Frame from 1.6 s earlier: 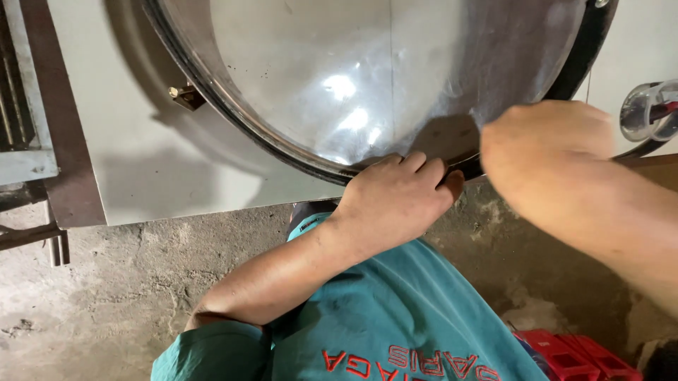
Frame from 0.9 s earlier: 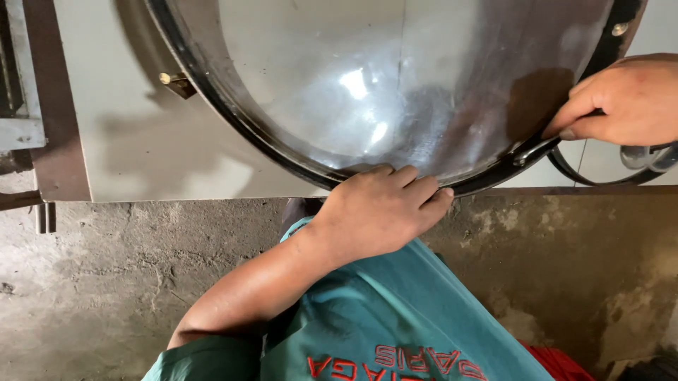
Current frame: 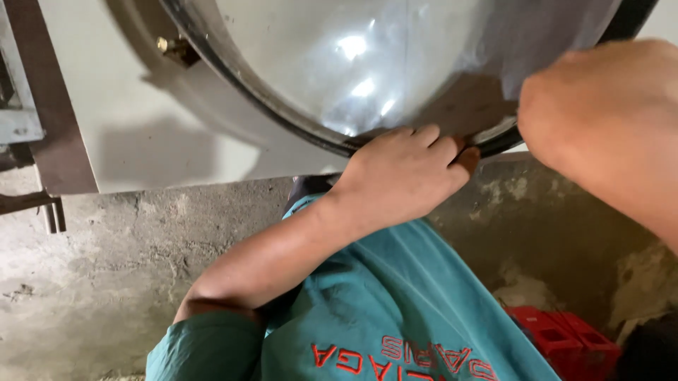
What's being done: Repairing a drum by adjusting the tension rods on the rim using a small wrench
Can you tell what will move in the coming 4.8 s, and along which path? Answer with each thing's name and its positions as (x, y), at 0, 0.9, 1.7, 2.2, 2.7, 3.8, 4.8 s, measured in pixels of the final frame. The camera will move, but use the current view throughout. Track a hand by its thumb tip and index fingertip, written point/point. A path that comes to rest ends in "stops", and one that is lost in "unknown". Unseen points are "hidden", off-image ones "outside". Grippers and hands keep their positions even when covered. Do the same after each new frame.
small steel combination wrench: hidden (565, 106) (565, 71) (567, 110) hidden (522, 137) hidden
left hand: (448, 172)/(465, 155) (438, 159)/(461, 152) (428, 168)/(457, 159) (429, 169)/(461, 160) (435, 166)/(459, 157) (552, 177)/(553, 149) (602, 123)/(572, 145)
right hand: (590, 143)/(570, 154) (607, 102)/(600, 109) (584, 59)/(604, 65) (677, 124)/(651, 136) (583, 136)/(564, 145) (529, 175)/(517, 161) (509, 160)/(524, 145)

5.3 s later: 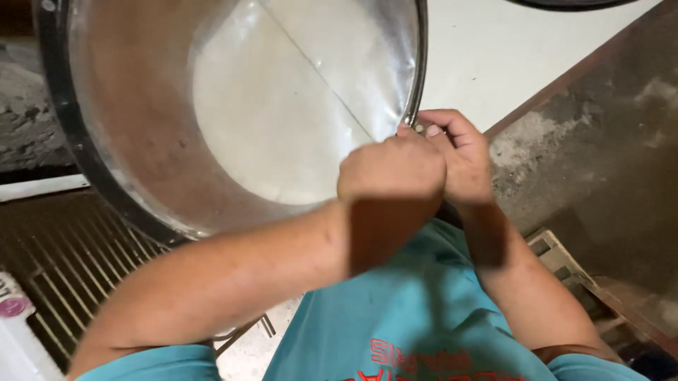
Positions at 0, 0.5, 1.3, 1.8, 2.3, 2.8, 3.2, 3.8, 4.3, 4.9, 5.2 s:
small steel combination wrench: hidden (404, 127) (404, 103) (404, 86) (366, 116) (391, 128) (395, 136) (405, 93) (357, 138) (282, 151) (283, 149)
left hand: (419, 154)/(417, 160) (401, 172)/(396, 132) (405, 86)/(411, 61) (414, 78)/(394, 71) (349, 150)/(362, 104) (377, 152)/(380, 145) (392, 164)/(394, 151) (480, 28)/(428, 28) (388, 85)/(322, 100) (385, 128)/(395, 112) (408, 125)/(415, 117)

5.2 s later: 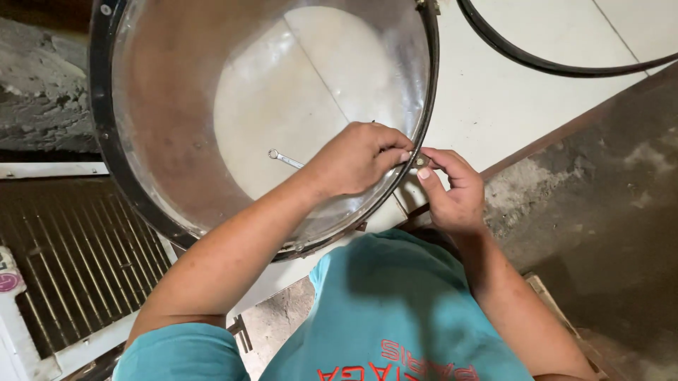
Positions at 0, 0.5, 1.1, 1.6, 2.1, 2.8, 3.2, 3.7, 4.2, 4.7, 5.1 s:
small steel combination wrench: (295, 163) (281, 158) (356, 176) (378, 168) (404, 159) (403, 147) (402, 140) (419, 117) (396, 104) (358, 178) (367, 182)
left hand: (409, 156)/(416, 150) (385, 161)/(390, 156) (347, 187)/(348, 179) (381, 174)/(380, 198) (392, 176)/(390, 183) (407, 147)/(413, 162) (448, 113)/(430, 114) (408, 131)/(430, 138) (390, 81)/(398, 51) (368, 186)/(362, 178) (366, 200)/(353, 202)
right hand: (419, 169)/(422, 149) (422, 169)/(424, 149) (421, 169)/(424, 148) (420, 169)/(423, 149) (423, 168)/(423, 150) (423, 169)/(420, 171) (422, 167)/(421, 155) (423, 171)/(425, 152) (424, 169)/(427, 152) (419, 168)/(423, 148) (417, 168)/(421, 148)

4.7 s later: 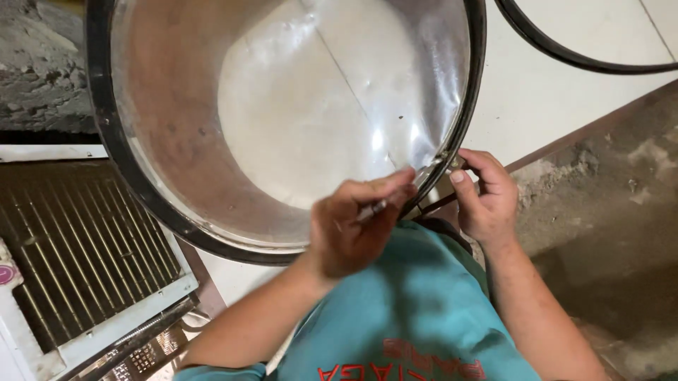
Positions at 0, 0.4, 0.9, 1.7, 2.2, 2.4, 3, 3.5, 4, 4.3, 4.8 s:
small steel combination wrench: (403, 187) (413, 192) (421, 202) (424, 200) (408, 164) (399, 155) (414, 169) (443, 178) (457, 105) (456, 105) (431, 183)
left hand: (412, 196)/(407, 188) (410, 211)/(397, 213) (419, 221)/(406, 227) (422, 211)/(407, 218) (418, 157)/(404, 126) (410, 137)/(407, 120) (405, 176)/(387, 173) (443, 215)/(434, 209) (488, 56)/(472, 90) (464, 40)/(463, 78) (425, 221)/(433, 219)

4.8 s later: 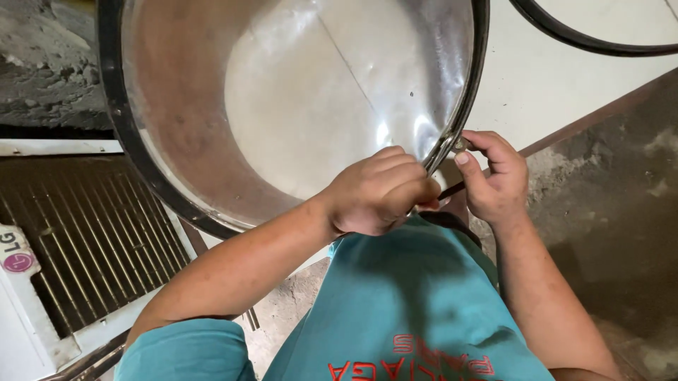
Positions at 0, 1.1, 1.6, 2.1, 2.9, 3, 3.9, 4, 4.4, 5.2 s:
small steel combination wrench: (434, 159) (423, 140) (439, 165) (445, 76) (454, 110) (476, 58) (431, 169) (434, 173) (475, 66) (430, 164)
left hand: (429, 196)/(437, 196) (418, 143)/(423, 139) (439, 188)/(449, 179) (450, 34)/(454, 54) (458, 126)/(455, 128) (500, 39)/(483, 71) (436, 183)/(444, 182) (436, 202)/(440, 190) (492, 86)/(479, 96) (425, 178)/(444, 184)

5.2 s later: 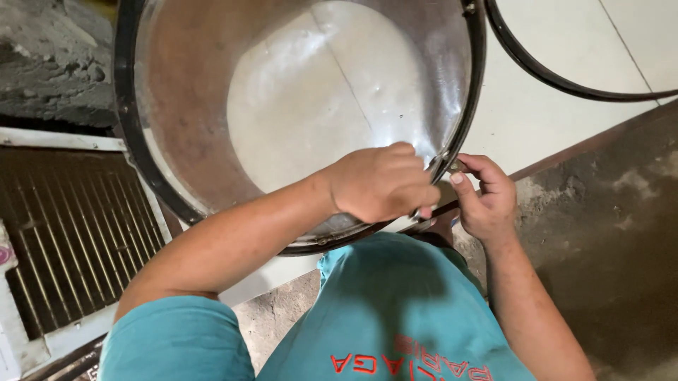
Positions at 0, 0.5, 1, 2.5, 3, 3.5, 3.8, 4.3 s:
small steel combination wrench: (432, 180) (436, 183) (435, 104) (430, 183) (460, 100) (382, 132) (358, 157) hidden
left hand: (425, 193)/(442, 200) (435, 208)/(421, 208) (441, 61)/(443, 87) (419, 199)/(431, 196) (480, 78)/(469, 103) (377, 143)/(366, 129) (445, 158)/(454, 152) (441, 143)/(442, 159)

